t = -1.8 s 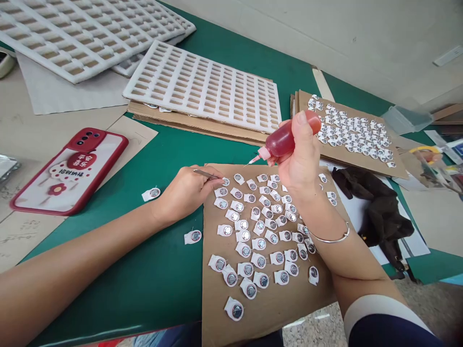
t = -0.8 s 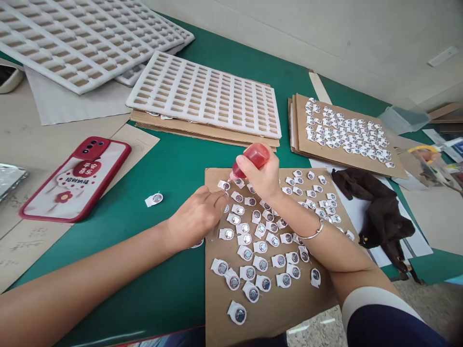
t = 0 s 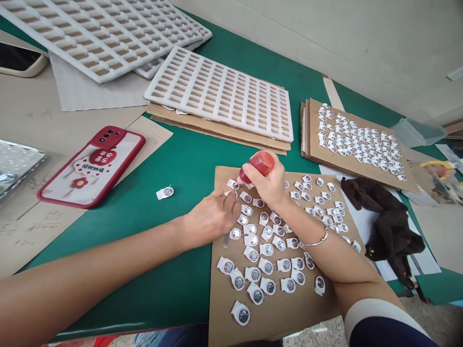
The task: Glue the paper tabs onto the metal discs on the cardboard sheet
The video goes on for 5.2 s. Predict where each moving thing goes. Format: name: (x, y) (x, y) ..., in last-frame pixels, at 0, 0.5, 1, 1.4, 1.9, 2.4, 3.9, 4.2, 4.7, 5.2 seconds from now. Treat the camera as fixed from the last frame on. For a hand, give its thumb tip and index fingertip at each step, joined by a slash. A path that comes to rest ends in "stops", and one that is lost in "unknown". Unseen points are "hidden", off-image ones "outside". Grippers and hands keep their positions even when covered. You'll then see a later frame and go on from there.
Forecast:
red glue squeeze bottle: (258, 167) (257, 166) (256, 166) (257, 166) (257, 165) (259, 164) (263, 165) (270, 165) (265, 166) (265, 166)
metal tweezers: (231, 205) (231, 205) (231, 205) (231, 205) (230, 205) (231, 205) (220, 196) (216, 192) stops
left hand: (233, 205)/(233, 206) (233, 205)/(234, 206) (234, 205)/(233, 206) (234, 205)/(234, 206) (233, 205)/(233, 206) (233, 205)/(234, 205) (234, 193)/(236, 197) (229, 191)/(235, 193) stops
right hand: (243, 166)/(253, 161) (242, 167)/(251, 162) (243, 166)/(252, 160) (243, 165)/(252, 161) (243, 165)/(251, 160) (245, 162)/(254, 159) (246, 166)/(257, 161) (253, 162)/(264, 160) (250, 164)/(261, 161) (250, 164)/(260, 161)

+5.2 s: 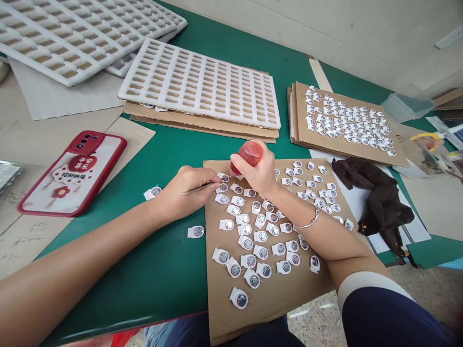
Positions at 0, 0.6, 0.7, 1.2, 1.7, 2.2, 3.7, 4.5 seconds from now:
red glue squeeze bottle: (248, 156) (248, 157) (247, 157) (247, 157) (247, 158) (246, 158) (277, 128) (266, 150)
metal tweezers: (202, 187) (200, 186) (200, 185) (200, 185) (200, 184) (199, 183) (194, 166) (197, 176)
left hand: (215, 184)/(222, 187) (217, 183)/(221, 186) (216, 183)/(221, 187) (216, 184)/(221, 186) (217, 183)/(219, 186) (217, 183)/(218, 186) (222, 171)/(217, 170) (218, 177)/(218, 177)
right hand: (231, 156)/(243, 152) (231, 158)/(243, 154) (231, 157)/(243, 154) (232, 158)/(243, 153) (230, 159)/(241, 154) (230, 161)/(240, 155) (295, 102)/(264, 121) (258, 140)/(259, 146)

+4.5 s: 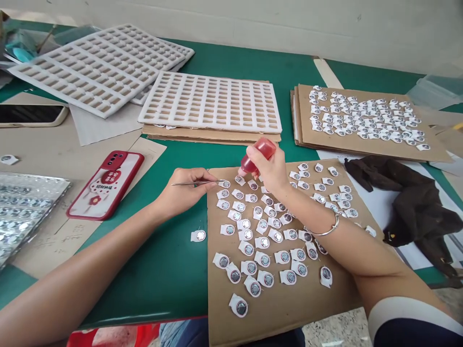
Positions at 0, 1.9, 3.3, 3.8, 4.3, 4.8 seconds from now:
red glue squeeze bottle: (258, 155) (273, 137) (288, 132) (262, 150) (253, 157) (252, 158)
metal tweezers: (197, 183) (219, 177) (224, 182) (234, 192) (238, 198) (239, 199)
left hand: (217, 184)/(217, 184) (232, 177)/(233, 180) (240, 182)/(240, 184) (238, 196)/(240, 200) stops
right hand: (247, 148)/(254, 152) (275, 119)/(265, 127) (292, 115)/(281, 129) (246, 149)/(256, 146) (237, 161)/(249, 153) (235, 163)/(248, 154)

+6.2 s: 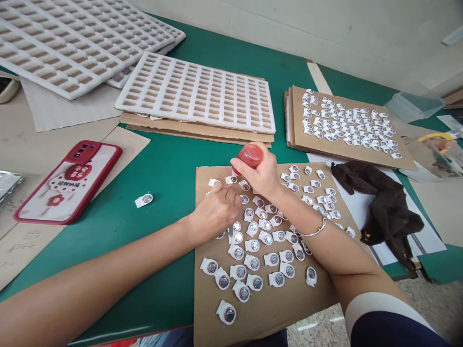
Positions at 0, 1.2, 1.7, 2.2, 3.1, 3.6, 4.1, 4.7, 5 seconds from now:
red glue squeeze bottle: (248, 158) (251, 155) (261, 145) (267, 136) (334, 105) (296, 162) (269, 177) (266, 178) (265, 178)
metal tweezers: (231, 201) (228, 194) (218, 177) (212, 169) (208, 167) (206, 166) (209, 171) stops
left hand: (231, 200)/(231, 203) (231, 198)/(233, 201) (231, 181)/(230, 185) (228, 179)/(226, 179) unknown
right hand: (231, 161)/(245, 152) (234, 158)/(248, 151) (249, 138)/(255, 139) (270, 118)/(259, 128) (365, 80)/(331, 96) (297, 154)/(291, 153) (258, 178)/(263, 170) stops

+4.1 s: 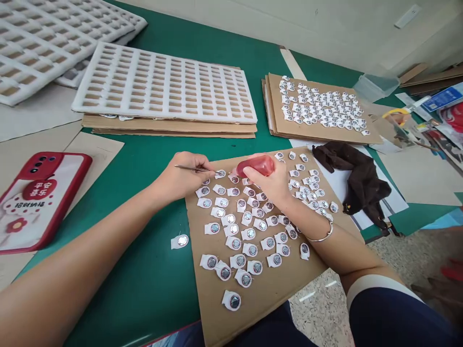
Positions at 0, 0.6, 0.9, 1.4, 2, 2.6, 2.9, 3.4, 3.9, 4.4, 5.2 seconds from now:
red glue squeeze bottle: (255, 167) (253, 168) (251, 168) (251, 170) (250, 174) (250, 174) stops
right hand: (244, 169)/(249, 161) (243, 171)/(247, 161) (242, 170)/(246, 161) (239, 172)/(244, 163) (238, 178)/(244, 165) stops

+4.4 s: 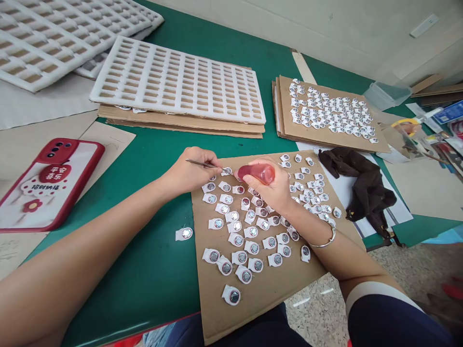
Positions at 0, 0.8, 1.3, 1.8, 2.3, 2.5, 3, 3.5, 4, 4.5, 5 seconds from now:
red glue squeeze bottle: (256, 174) (255, 174) (254, 174) (257, 173) (348, 133) (358, 130) (354, 124) (350, 132) (342, 135) (336, 132) (346, 130)
metal tweezers: (204, 164) (204, 164) (204, 165) (204, 164) (186, 145) (146, 146) (126, 149) (146, 164) (136, 165) (136, 165) hidden
left hand: (221, 171)/(220, 174) (222, 170)/(220, 174) (222, 170)/(220, 173) (223, 170)/(220, 173) (213, 151)/(208, 150) (173, 144)/(173, 149) (133, 139)/(143, 162) (150, 169)/(152, 165) (106, 171)/(102, 194) (201, 173)/(190, 176) (220, 180)/(209, 176)
right hand: (245, 176)/(250, 166) (244, 177)/(250, 166) (243, 177)/(248, 166) (247, 176)/(251, 164) (385, 124)/(342, 127) (390, 121)/(360, 120) (358, 151)/(335, 136) (324, 142)/(315, 127) (360, 130)/(334, 127) (357, 130)/(333, 122) (370, 122)/(343, 121)

